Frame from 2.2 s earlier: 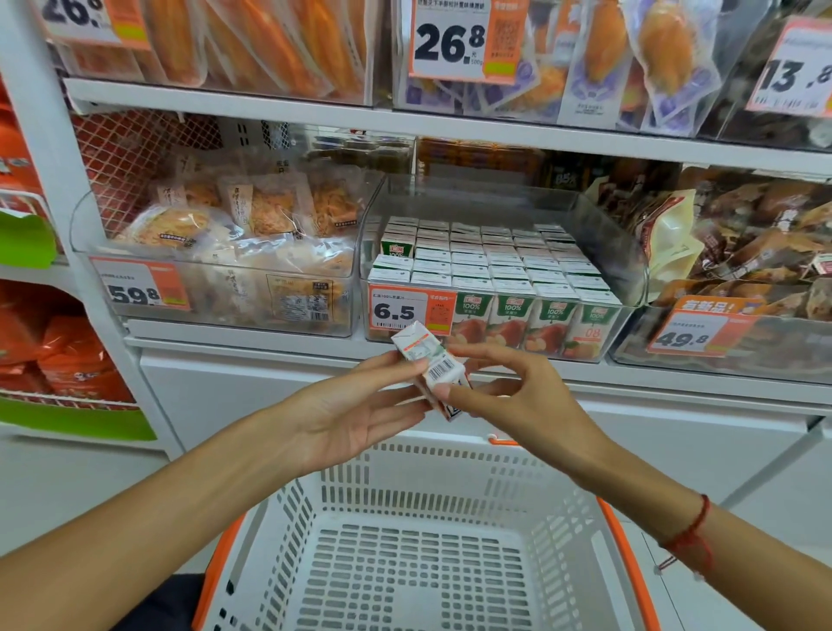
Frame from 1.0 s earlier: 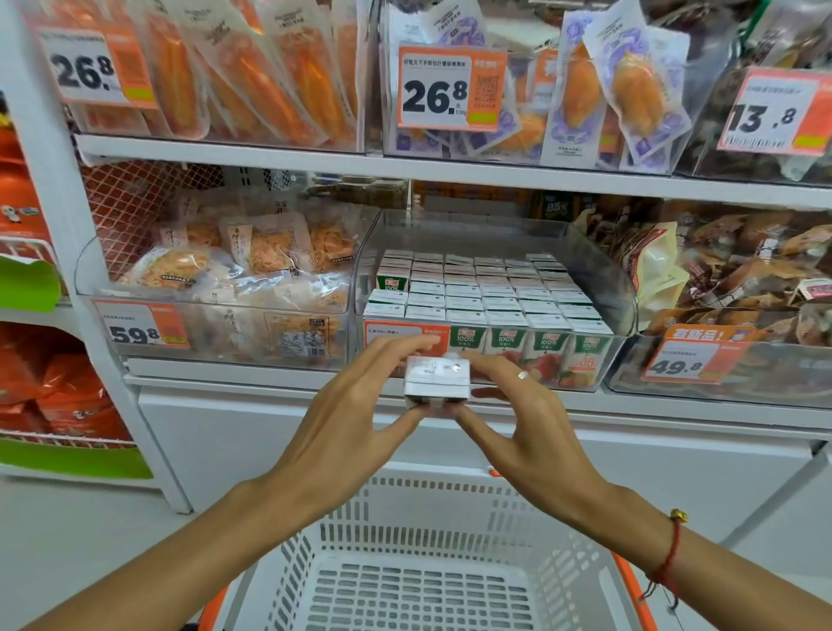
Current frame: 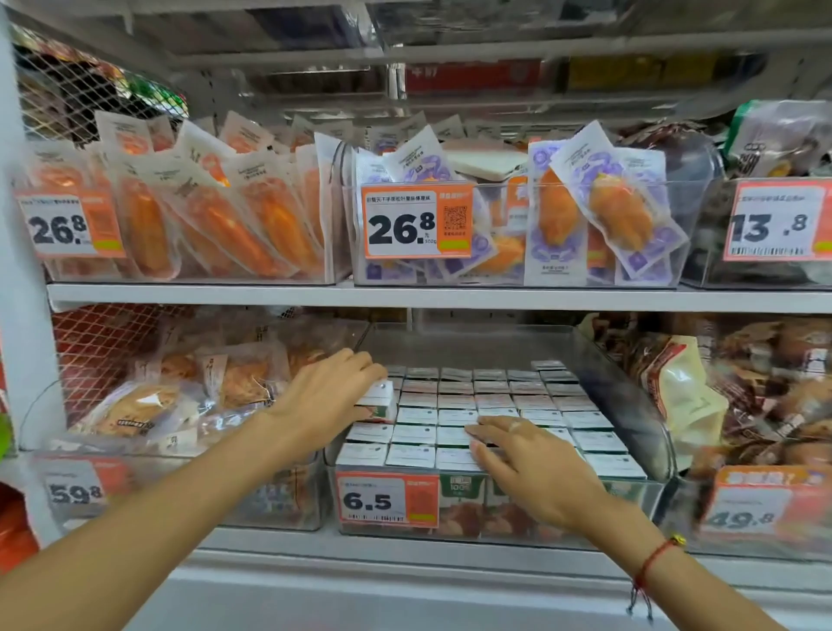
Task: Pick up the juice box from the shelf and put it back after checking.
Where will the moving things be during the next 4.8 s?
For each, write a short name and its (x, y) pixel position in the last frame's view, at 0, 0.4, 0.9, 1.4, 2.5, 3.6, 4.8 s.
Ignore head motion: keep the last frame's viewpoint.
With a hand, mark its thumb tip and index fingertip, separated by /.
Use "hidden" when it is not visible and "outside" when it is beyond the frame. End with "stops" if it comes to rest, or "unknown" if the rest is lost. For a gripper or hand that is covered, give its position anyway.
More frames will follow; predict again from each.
green and white apple juice box: (376, 398) (383, 414) (373, 414) stops
green and white apple juice box: (391, 383) (391, 383) (391, 383) (392, 398) (436, 495) (423, 609) outside
left hand: (376, 404)/(388, 362) (366, 400)/(377, 409) (354, 456)/(345, 397) (347, 466)/(323, 386) (357, 489)/(363, 441) (407, 595)/(408, 575) (420, 621)/(420, 623)
right hand: (471, 438)/(463, 420) (474, 437)/(461, 419) (401, 401)/(395, 391) (373, 402)/(379, 392) (424, 475)/(416, 434) outside/(426, 613) outside/(451, 629)

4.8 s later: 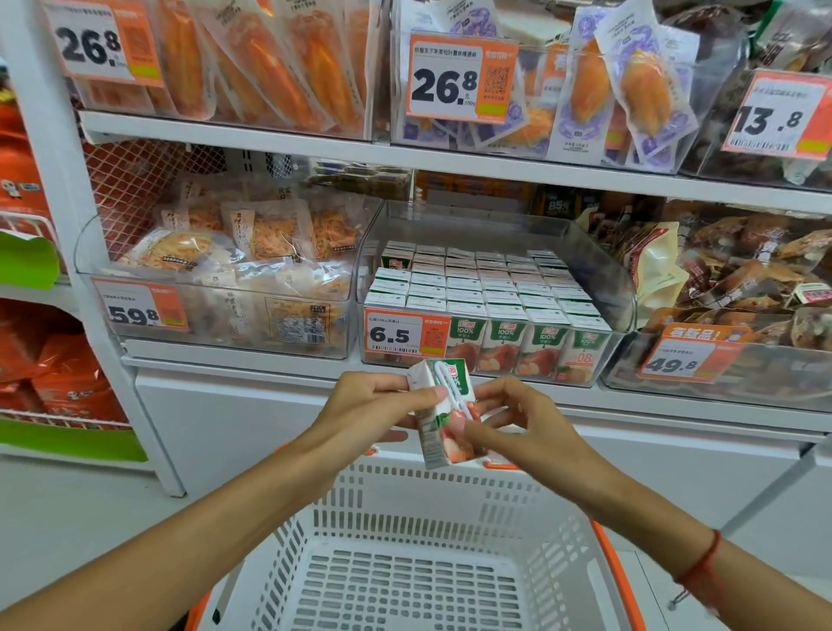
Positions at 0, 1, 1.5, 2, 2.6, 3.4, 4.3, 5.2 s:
green and white apple juice box: (446, 411) (443, 391) (465, 385) (454, 397) (455, 421) (453, 367) (421, 227) (396, 256)
left hand: (445, 389)/(443, 394) (447, 371)/(444, 376) (466, 424)/(467, 343) (459, 404)/(453, 337) (440, 387)/(440, 418) (438, 352)/(423, 333) (353, 265)/(352, 238) (358, 279)/(358, 243)
right hand: (445, 430)/(462, 403) (476, 402)/(451, 389) (469, 421)/(471, 342) (467, 436)/(463, 338) (468, 396)/(444, 412) (478, 396)/(471, 376) (421, 237)/(434, 189) (398, 258)/(398, 243)

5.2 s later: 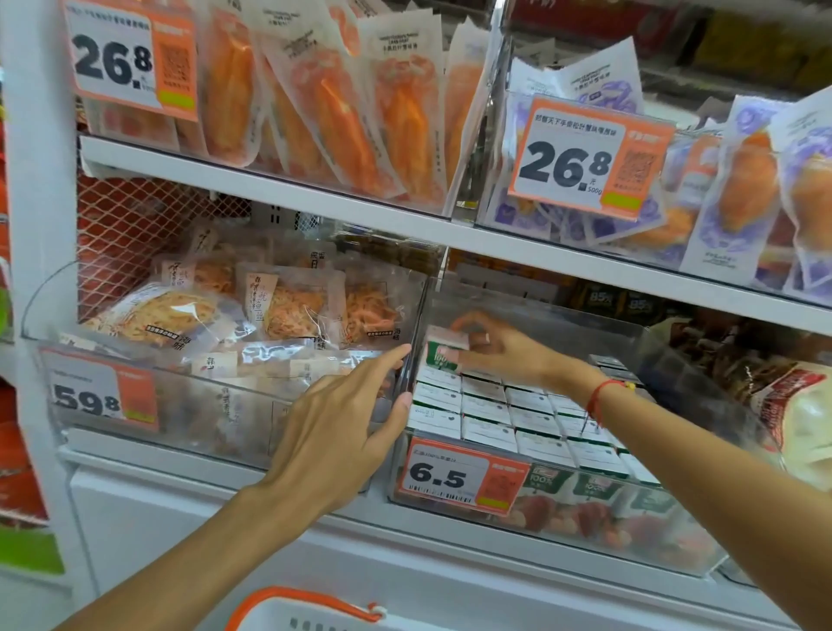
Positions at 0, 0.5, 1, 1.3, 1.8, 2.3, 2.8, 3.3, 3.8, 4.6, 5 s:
green and white apple juice box: (440, 348) (440, 348) (440, 348) (437, 344) (486, 336) outside outside outside outside outside outside
left hand: (408, 392)/(410, 339) (409, 397)/(411, 340) (404, 390)/(406, 338) (406, 392)/(407, 340) (409, 383)/(409, 335) (573, 609)/(581, 570) outside/(528, 606) outside/(538, 611) outside/(565, 609) outside outside
right hand: (447, 355)/(447, 334) (453, 351)/(440, 343) (439, 346)/(437, 336) (438, 346)/(442, 339) (500, 325)/(500, 295) (649, 560)/(584, 514) outside/(541, 606) outside/(561, 620) outside/(551, 608) outside outside/(565, 606)

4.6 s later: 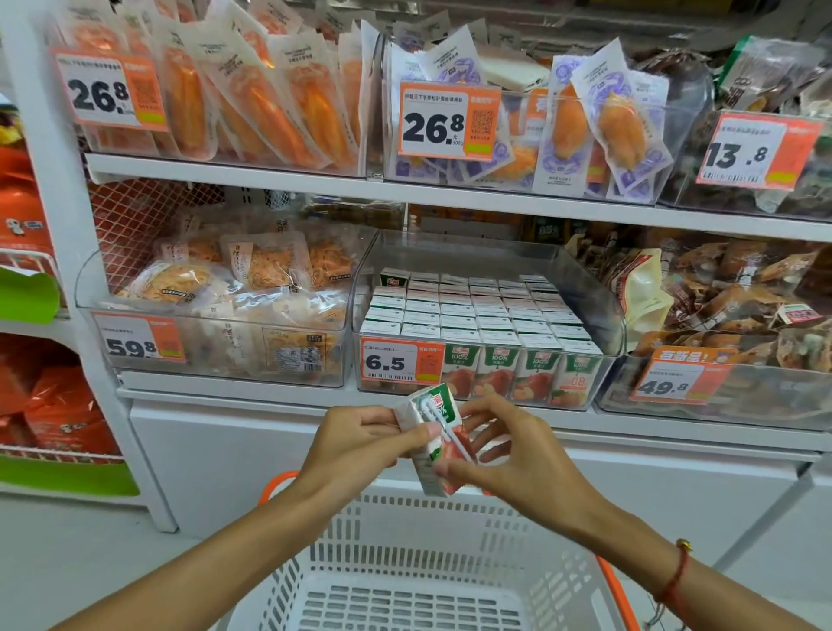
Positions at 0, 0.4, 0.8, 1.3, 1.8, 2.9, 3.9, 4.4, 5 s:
green and white apple juice box: (437, 438) (449, 455) (444, 422) (434, 430) (435, 414) (445, 423) (451, 416) (459, 329) (389, 260)
left hand: (441, 428)/(426, 424) (443, 442)/(439, 427) (438, 409)/(429, 402) (433, 399)/(420, 387) (439, 413)/(414, 391) (435, 408)/(424, 375) (447, 425)/(432, 371) (406, 339)/(400, 289) (367, 308)/(363, 270)
right hand: (433, 467)/(451, 421) (467, 420)/(449, 408) (441, 431)/(448, 405) (447, 465)/(430, 440) (420, 468)/(450, 413) (468, 471)/(454, 364) (462, 454)/(456, 391) (446, 357)/(455, 310) (391, 271)/(389, 240)

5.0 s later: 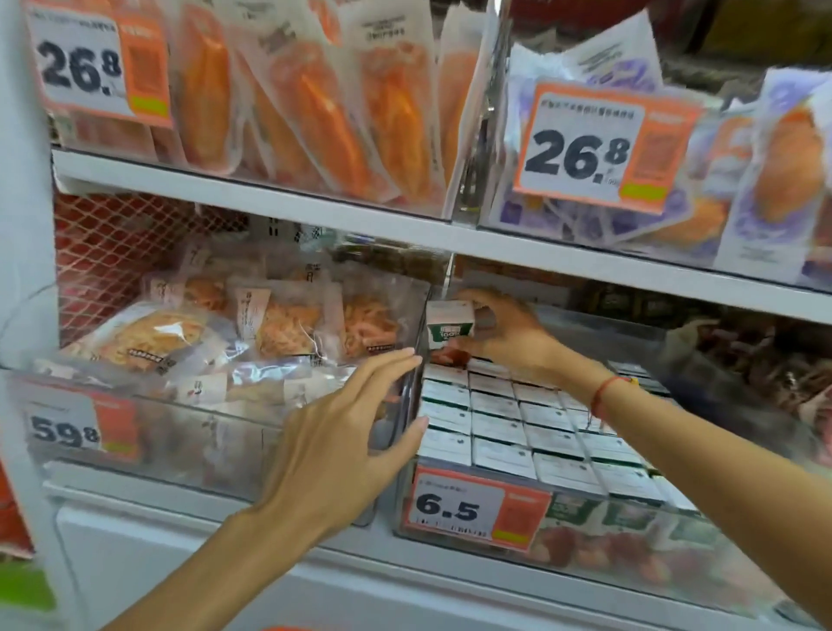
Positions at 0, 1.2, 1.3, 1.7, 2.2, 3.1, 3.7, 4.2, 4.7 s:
green and white apple juice box: (450, 330) (448, 358) stops
green and white apple juice box: hidden (446, 342) (446, 341) (481, 341) outside outside outside outside outside
left hand: (432, 420)/(427, 354) (425, 423)/(420, 362) (425, 424)/(422, 363) (426, 424)/(420, 356) outside outside/(533, 603) outside outside/(585, 628) outside
right hand: (449, 345)/(449, 302) (444, 350)/(442, 339) (444, 349)/(443, 336) (492, 337)/(489, 305) outside/(612, 600) outside outside outside outside

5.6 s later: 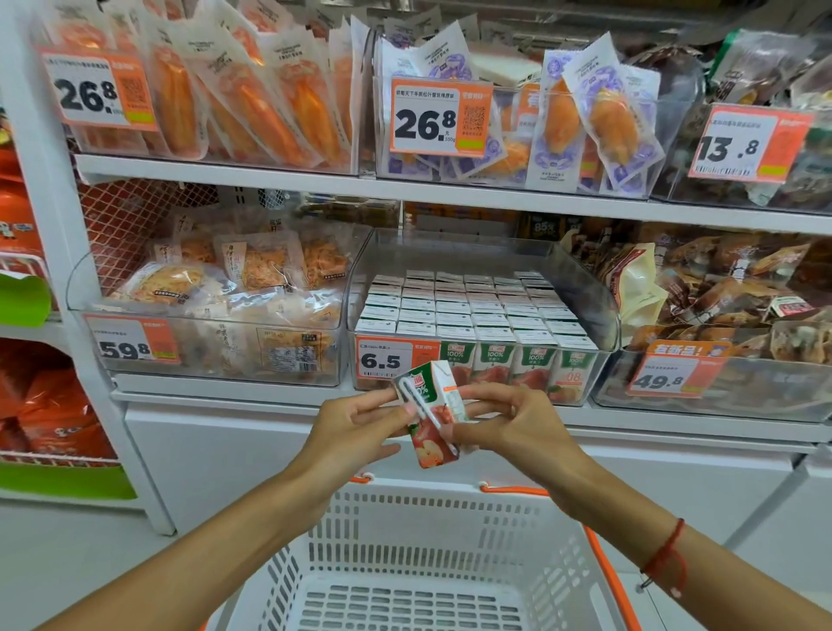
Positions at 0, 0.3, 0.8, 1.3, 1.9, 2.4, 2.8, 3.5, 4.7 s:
green and white apple juice box: (433, 414) (417, 417) (429, 398) (426, 411) (435, 428) (418, 394) (425, 380) (438, 368) (390, 265)
left hand: (416, 401)/(416, 383) (423, 395)/(423, 391) (430, 433)/(428, 364) (430, 409)/(420, 364) (427, 397)/(428, 433) (433, 402)/(391, 364) (431, 390)/(409, 342) (421, 382)/(418, 324) (357, 306)/(358, 279)
right hand: (436, 431)/(444, 398) (416, 440)/(429, 402) (450, 416)/(440, 365) (437, 453)/(430, 350) (457, 404)/(435, 395) (428, 436)/(427, 394) (440, 413)/(436, 382) (426, 385)/(427, 341) (388, 272)/(390, 256)

